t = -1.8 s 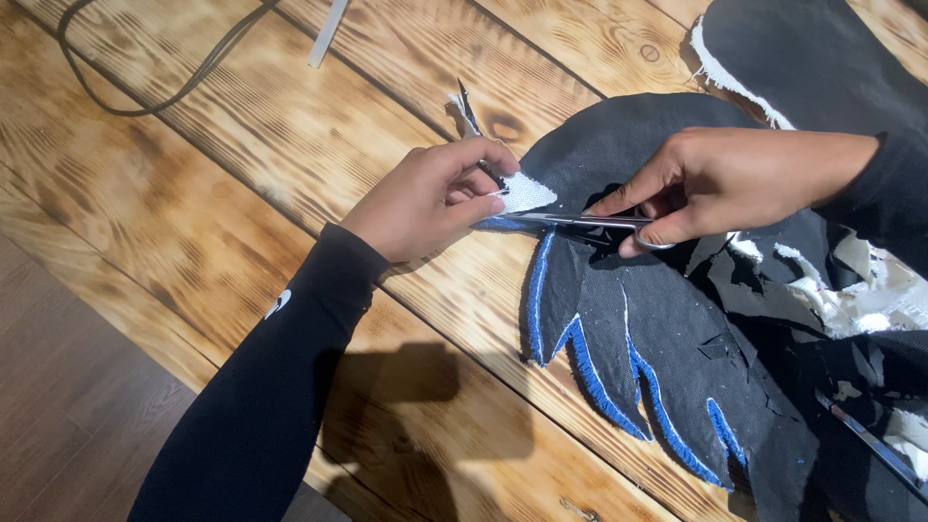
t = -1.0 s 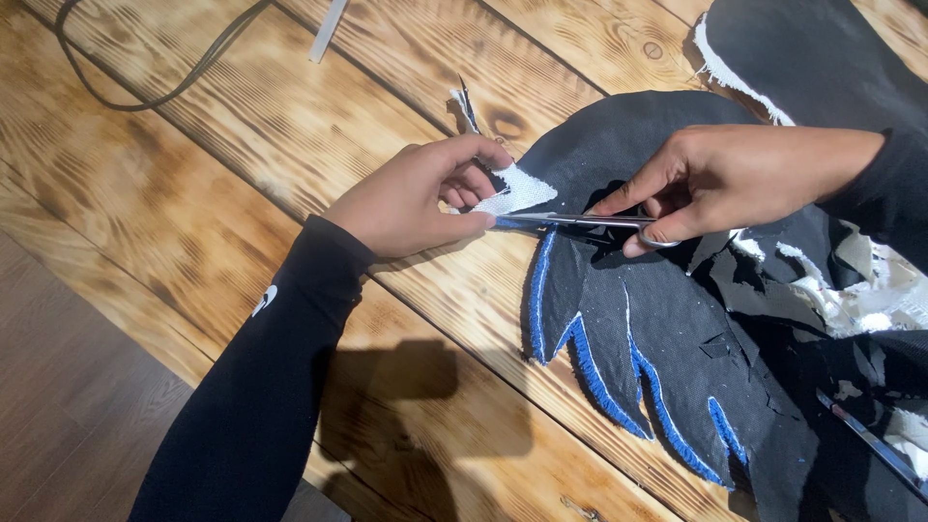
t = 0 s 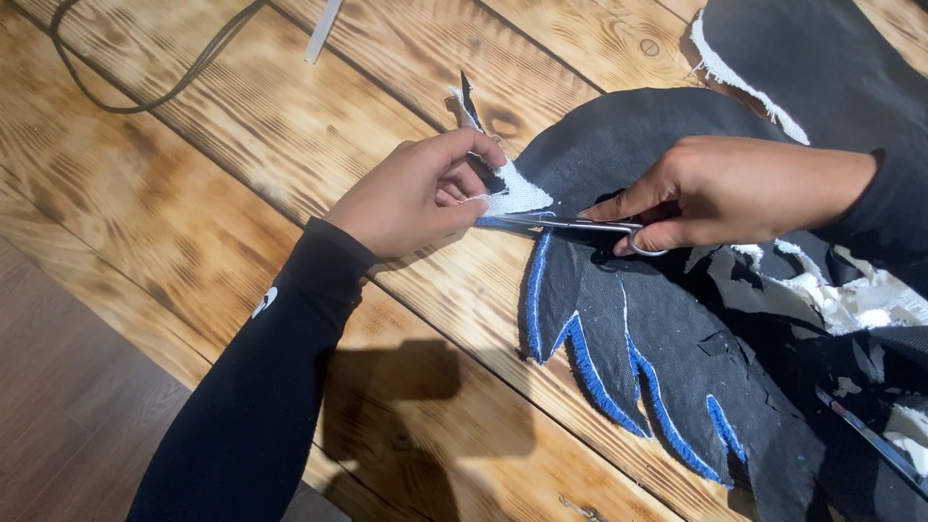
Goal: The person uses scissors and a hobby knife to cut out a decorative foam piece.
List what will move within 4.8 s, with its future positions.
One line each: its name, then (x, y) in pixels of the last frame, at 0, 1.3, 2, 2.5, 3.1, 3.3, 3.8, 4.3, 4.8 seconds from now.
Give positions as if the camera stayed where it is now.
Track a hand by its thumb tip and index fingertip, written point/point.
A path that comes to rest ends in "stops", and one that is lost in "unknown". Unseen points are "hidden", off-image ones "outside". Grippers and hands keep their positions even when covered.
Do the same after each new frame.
left hand: (483, 207)/(497, 170) (492, 213)/(496, 203) (484, 209)/(496, 205) (485, 211)/(497, 205) (485, 211)/(499, 206) (486, 212)/(501, 207) (486, 212)/(497, 206) stops

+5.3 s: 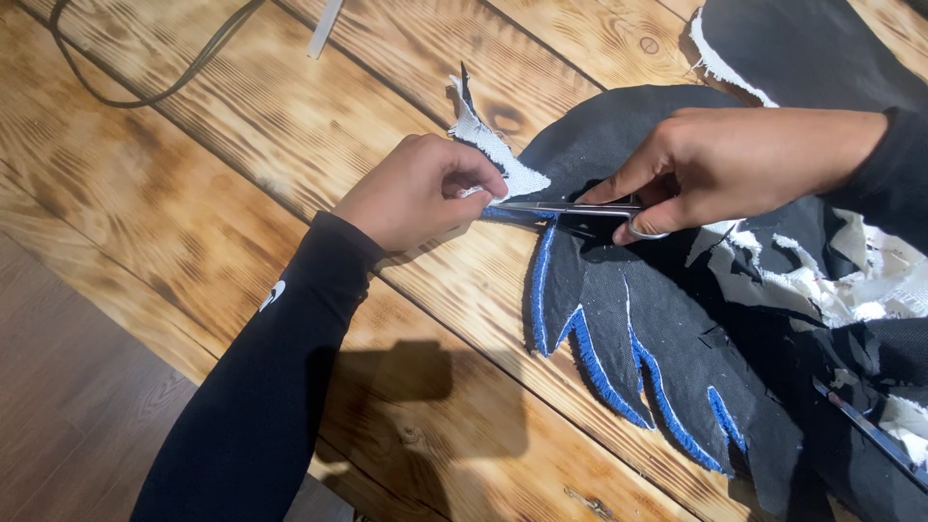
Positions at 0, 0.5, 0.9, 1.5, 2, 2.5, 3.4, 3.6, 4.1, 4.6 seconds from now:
small steel scissors: (577, 209) (583, 203) (606, 210) (629, 200) (594, 253) (590, 244) (596, 235) stops
black wing-shaped foam piece with blue trim and white backing: (667, 273) (667, 275) (666, 279) (682, 292) (684, 292) (682, 281) stops
left hand: (487, 202)/(500, 195) (487, 203)/(500, 197) (487, 200)/(499, 195) (494, 205)/(483, 198) (499, 205)/(490, 202) stops
right hand: (636, 240)/(583, 205) (639, 228)/(590, 199) (672, 226)/(632, 204) (645, 265)/(632, 251) (628, 312)/(622, 297) (621, 300)/(612, 286) (633, 278)/(642, 275) (628, 282)/(646, 277) (631, 282)/(648, 275) (633, 269)/(639, 266)

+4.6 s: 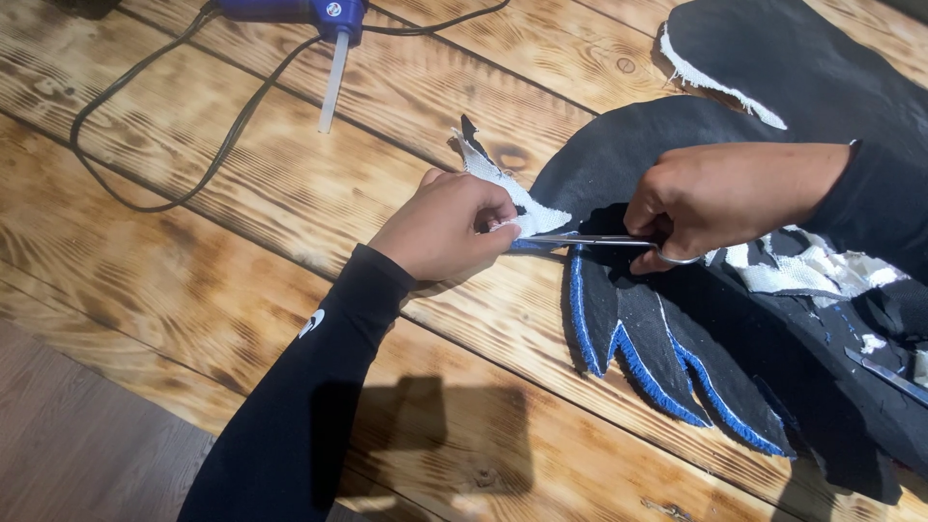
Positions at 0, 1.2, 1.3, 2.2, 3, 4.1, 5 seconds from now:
small steel scissors: (603, 241) (605, 237) (605, 235) (608, 235) (609, 232) (614, 221) (612, 222)
right hand: (647, 272)/(651, 267) (648, 271)/(659, 261) (649, 267)/(672, 255) (650, 269)/(675, 256) (650, 272)/(679, 257) (663, 250)/(681, 233) (661, 245)/(669, 237)

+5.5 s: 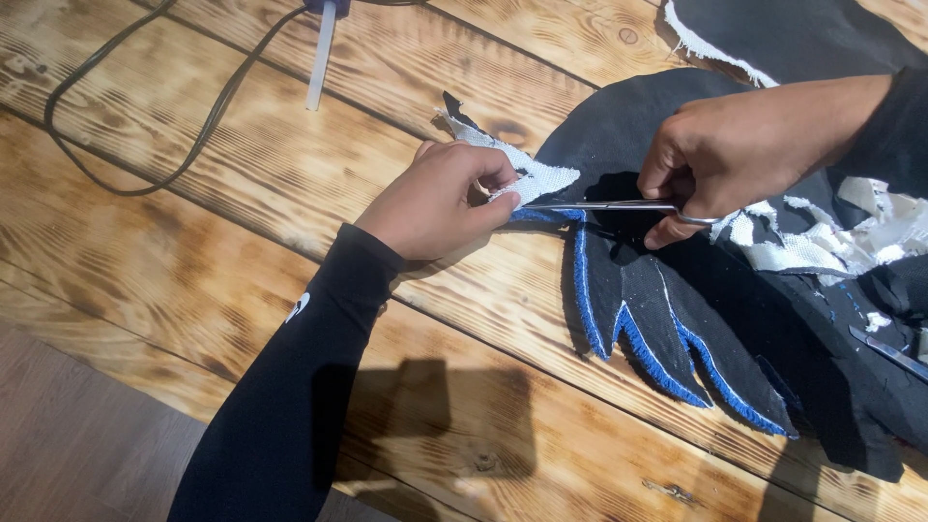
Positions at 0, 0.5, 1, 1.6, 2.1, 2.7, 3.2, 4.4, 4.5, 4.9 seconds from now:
small steel scissors: (616, 206) (615, 196) (614, 200) (622, 193) (623, 192) (616, 187) (620, 192) (627, 187) (628, 183) (618, 185)
left hand: (516, 197)/(504, 200) (519, 198)/(507, 196) (518, 196)/(507, 192) (518, 195)/(511, 185) (522, 199)/(518, 186) (521, 197)/(516, 184) stops
right hand: (659, 247)/(679, 239) (664, 220)/(676, 212) (661, 232)/(676, 225) (671, 223)/(696, 211) (675, 222)/(706, 209) (675, 202)/(719, 189) (680, 219)/(704, 205) (674, 216)/(704, 201) (678, 209)/(715, 190) (680, 207)/(687, 195)

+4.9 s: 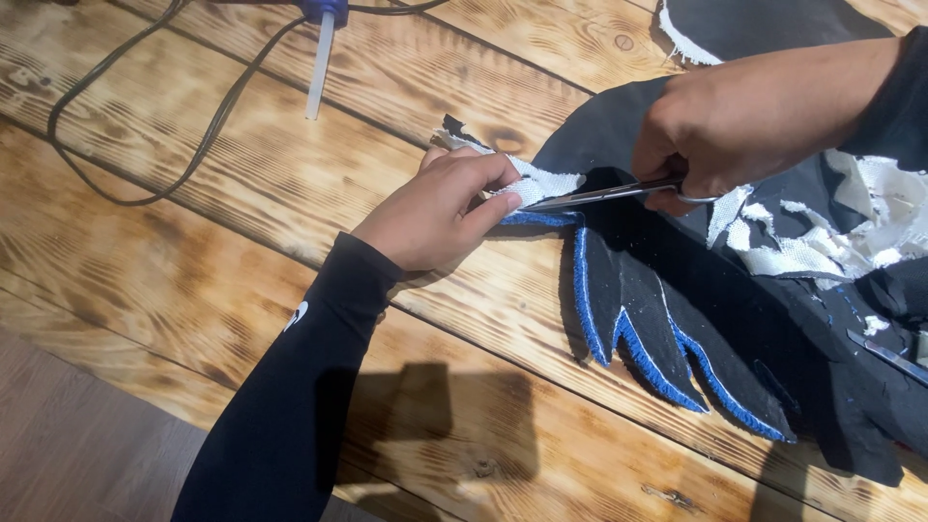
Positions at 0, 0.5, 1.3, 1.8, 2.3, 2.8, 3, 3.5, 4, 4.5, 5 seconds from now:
small steel scissors: (612, 193) (624, 190) (620, 192) (608, 186) (614, 200) (606, 210) (608, 207) (600, 198) (603, 208) (607, 213) (668, 232)
left hand: (517, 203)/(512, 187) (519, 201)/(516, 186) (519, 201)/(514, 188) (520, 200)/(516, 187) (511, 230)/(491, 228) (504, 220)/(496, 217) (505, 214)/(495, 212) (508, 199)/(498, 194) (509, 198)/(503, 192) (510, 205)/(504, 192) (504, 181)/(499, 190)
right hand: (674, 214)/(680, 201) (677, 221)/(712, 200) (666, 223)/(718, 201) (670, 194)/(705, 178) (681, 218)/(718, 195) (662, 232)/(703, 211) (665, 230)/(697, 213) (668, 214)/(689, 204) (658, 241)/(667, 226) (657, 242)/(672, 227) (718, 279)/(700, 246)

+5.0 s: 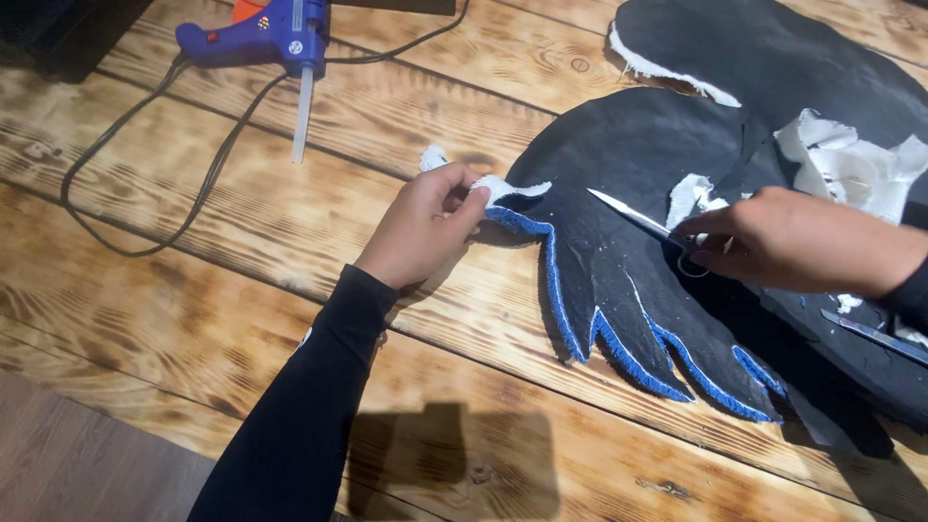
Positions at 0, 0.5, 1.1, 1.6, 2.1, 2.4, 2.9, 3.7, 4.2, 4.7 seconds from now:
metal hobby knife: (879, 338) (894, 329) (865, 301) (573, 310) (552, 291) (551, 290) (539, 293) (534, 288) (536, 286) (538, 281)
black wing-shaped foam piece with blue trim and white backing: (670, 258) (694, 256) (700, 253) (682, 248) (673, 243) stops
left hand: (489, 193)/(486, 203) (497, 210)/(490, 216) (500, 218)/(490, 220) (498, 220)/(485, 221) (497, 216)/(482, 215) (502, 212)/(488, 213) (505, 215)/(492, 214) (500, 214)/(487, 216) stops
right hand: (704, 264)/(684, 236) (867, 286)/(866, 266) (851, 316)/(857, 296) (553, 266)/(541, 287) (532, 247)/(518, 273) (525, 245)/(519, 275) (516, 245)/(504, 268) (512, 240)/(495, 264) (510, 242)/(491, 262) (509, 238)/(489, 257)

